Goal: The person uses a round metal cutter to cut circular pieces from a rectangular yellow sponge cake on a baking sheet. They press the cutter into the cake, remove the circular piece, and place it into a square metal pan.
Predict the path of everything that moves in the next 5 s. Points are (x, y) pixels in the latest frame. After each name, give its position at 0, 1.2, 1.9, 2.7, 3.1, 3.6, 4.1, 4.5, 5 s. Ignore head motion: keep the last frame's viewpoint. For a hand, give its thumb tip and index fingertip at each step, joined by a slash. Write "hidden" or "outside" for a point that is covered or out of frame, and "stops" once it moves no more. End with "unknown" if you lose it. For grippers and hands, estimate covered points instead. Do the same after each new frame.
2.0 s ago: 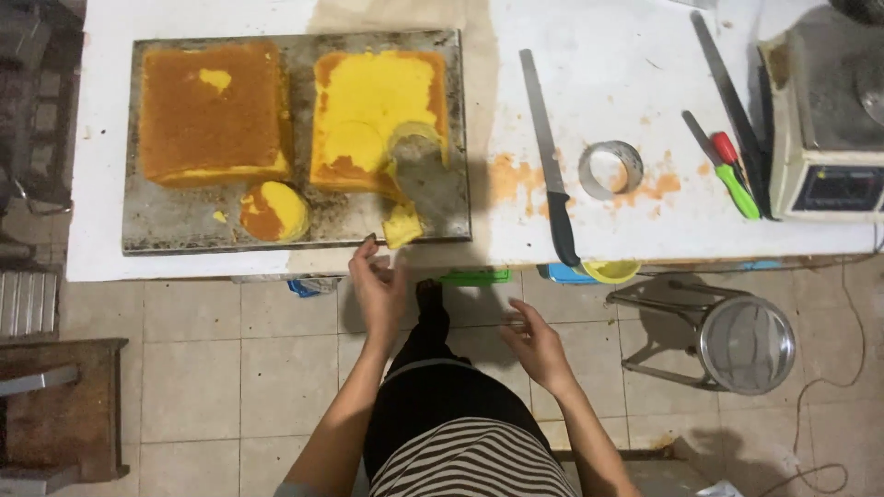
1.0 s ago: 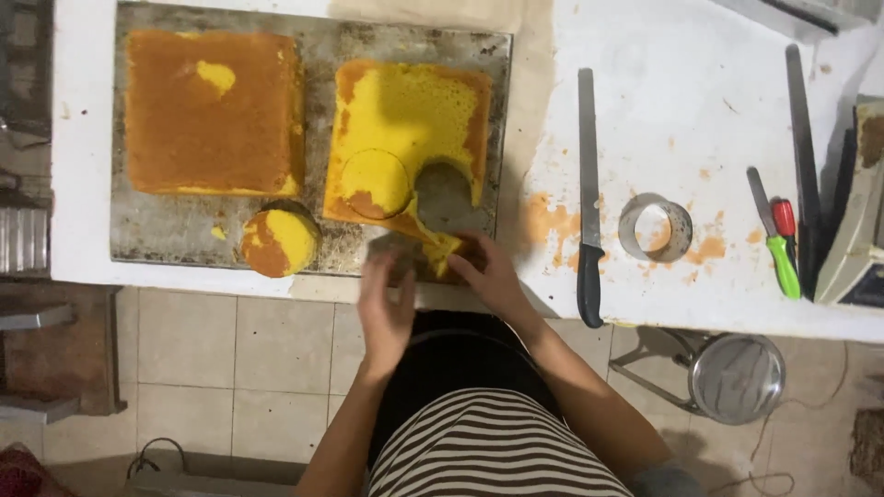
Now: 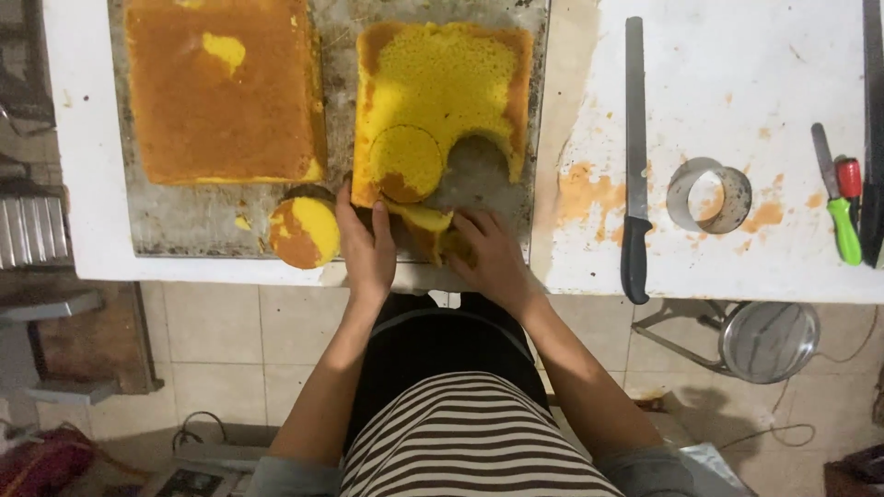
round yellow cake piece with small brown patch: (405, 164) (405, 164) (405, 164) (412, 167) (437, 190) (455, 218) (324, 205) (175, 229) (229, 248)
yellow cake scrap: (442, 236) (390, 243) (421, 259) stops
left hand: (376, 202)/(344, 184) (353, 206)/(326, 163) (427, 213)/(415, 151) (417, 207)/(410, 146) (466, 265)/(457, 195) (384, 192)/(421, 180) (255, 175)/(310, 166) (68, 251)/(142, 199) (131, 249)/(195, 209)
right hand: (447, 250)/(448, 216) (394, 265)/(392, 223) (454, 198)/(460, 191) (447, 178)/(429, 191) (488, 192)/(453, 189) (505, 200)/(464, 186) (408, 256)/(407, 219) (373, 266)/(375, 232) (385, 274)/(369, 236)

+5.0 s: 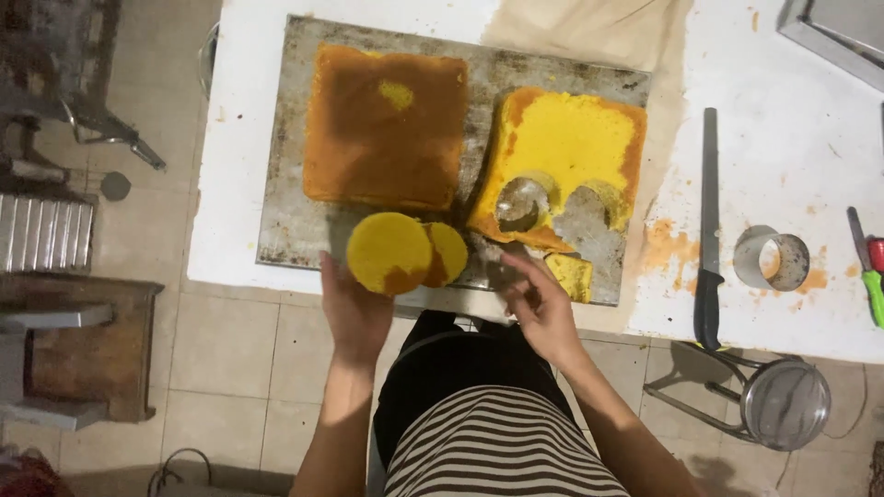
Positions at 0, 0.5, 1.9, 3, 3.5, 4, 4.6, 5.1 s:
round yellow cake piece with small brown patch: (389, 254) (608, 268) (790, 318) (620, 307) (642, 280) (660, 280) (705, 277) (814, 267)
left hand: (316, 244)/(366, 216) (555, 213)/(589, 223) (812, 348)/(746, 261) (638, 261)/(620, 263) (468, 286)/(464, 259) (472, 276)/(429, 206) (453, 282)/(422, 208) (655, 202)/(614, 188)
right hand: (511, 293)/(505, 257) (582, 310)/(682, 221) (756, 366)/outside (644, 317)/(622, 291) (661, 280)/(665, 264) (687, 283)/(670, 270) (732, 281)/(716, 265) (858, 270)/(833, 242)

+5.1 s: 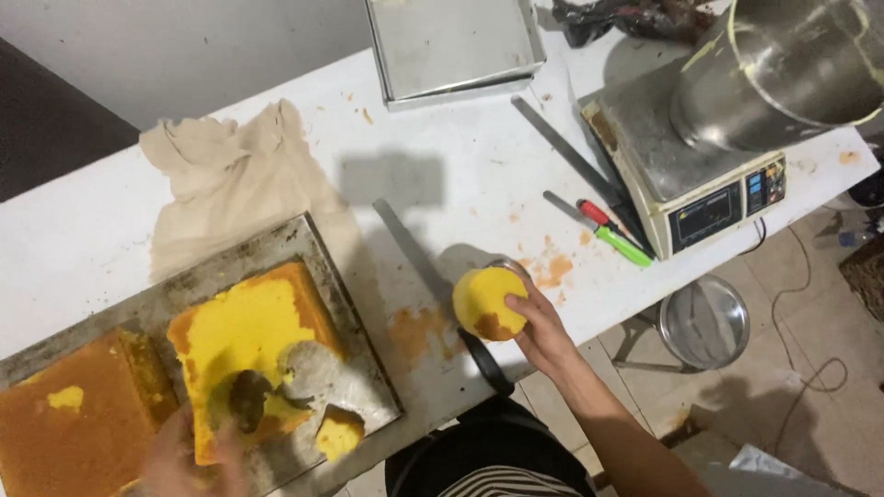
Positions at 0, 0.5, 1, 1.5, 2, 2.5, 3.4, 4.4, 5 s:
round yellow cake piece with small brown patch: (490, 304) (630, 364) (646, 327) (610, 305) (617, 296) (564, 201) (547, 130) (456, 93) (456, 93)
square metal pan: (453, 41) (457, 25) (458, 34) outside (412, 22) (454, 108) (477, 58) (477, 58) (458, 92)
left hand: (225, 417)/(220, 402) (432, 106)/(426, 78) (430, 82)/(425, 99) (382, 34)/(387, 54) (317, 79)/(347, 73) (396, 136)/(373, 139) (375, 166)/(363, 144) (467, 120)/(406, 64) (394, 129)/(375, 137)
right hand: (506, 297)/(501, 265) (663, 363)/(645, 342) (677, 326)/(664, 305) (635, 300)/(622, 282) (641, 293)/(627, 274) (579, 191)/(574, 174) (564, 113)/(553, 116) (507, 47)/(495, 63) (515, 106)/(517, 114)

